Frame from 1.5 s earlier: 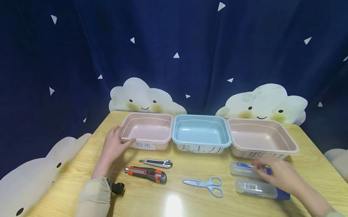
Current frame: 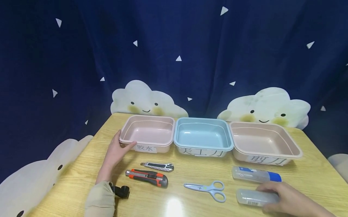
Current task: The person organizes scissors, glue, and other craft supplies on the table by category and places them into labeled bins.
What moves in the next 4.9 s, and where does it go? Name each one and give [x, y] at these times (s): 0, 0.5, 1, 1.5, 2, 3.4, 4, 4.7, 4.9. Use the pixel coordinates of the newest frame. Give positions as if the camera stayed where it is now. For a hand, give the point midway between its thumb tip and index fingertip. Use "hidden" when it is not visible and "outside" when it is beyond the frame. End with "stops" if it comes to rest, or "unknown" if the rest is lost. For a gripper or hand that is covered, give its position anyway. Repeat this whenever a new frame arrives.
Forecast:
clear glue bottle with blue cap: [262, 198] [242, 179] [213, 159] [194, 148] [176, 138] [149, 133] [149, 138] [148, 141] [148, 141]
right hand: [260, 199] [239, 180] [213, 159] [195, 146] [177, 138] [150, 131] [150, 136] [152, 139] [153, 139]

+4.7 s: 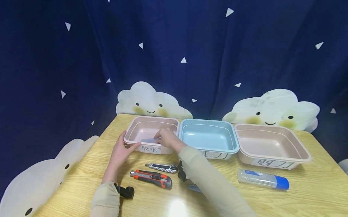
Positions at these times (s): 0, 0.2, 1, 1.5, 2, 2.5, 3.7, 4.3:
right hand: [157, 140] [158, 140] [165, 135] [179, 137] [197, 144] [216, 152] [262, 176] [264, 179]

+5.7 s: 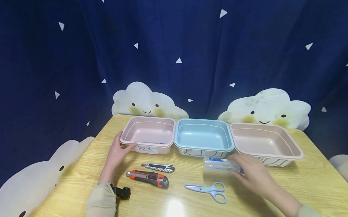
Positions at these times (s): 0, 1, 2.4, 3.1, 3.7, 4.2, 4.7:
clear glue bottle with blue cap: [226, 166] [189, 149] [155, 134] [153, 137] [153, 139] [150, 139] [150, 139]
right hand: [230, 165] [195, 149] [158, 132] [155, 133] [157, 136] [160, 134] [160, 146]

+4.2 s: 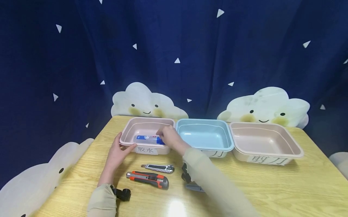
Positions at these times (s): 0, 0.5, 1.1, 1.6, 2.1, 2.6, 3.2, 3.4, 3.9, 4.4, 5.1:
red and black utility knife: [148, 179] [148, 179] [148, 179] [148, 178] [148, 178] [159, 173] [182, 146] [189, 139] [199, 132] [202, 134] [202, 138]
right hand: [160, 135] [160, 147] [159, 176] [156, 181] [155, 181] [167, 172] [190, 148] [197, 141] [206, 133] [208, 135] [208, 138]

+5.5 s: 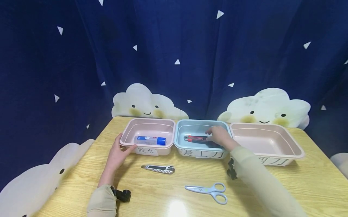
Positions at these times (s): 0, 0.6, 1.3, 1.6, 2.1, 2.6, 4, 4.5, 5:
small black and white utility knife: [159, 169] [159, 169] [159, 169] [158, 169] [160, 168] [166, 165] [198, 139] [199, 143] [200, 145]
right hand: [207, 136] [186, 140] [167, 166] [163, 169] [165, 169] [174, 165] [204, 139] [204, 142] [207, 138]

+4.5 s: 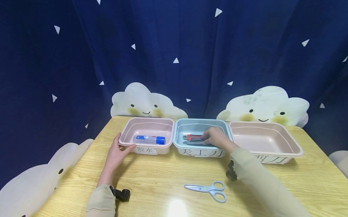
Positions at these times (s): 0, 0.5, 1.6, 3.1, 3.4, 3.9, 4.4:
light blue scissors: [208, 189] [208, 189] [208, 189] [213, 187] [222, 168] [243, 143] [252, 138]
right hand: [203, 141] [206, 137] [205, 171] [209, 185] [220, 167] [241, 144] [251, 138]

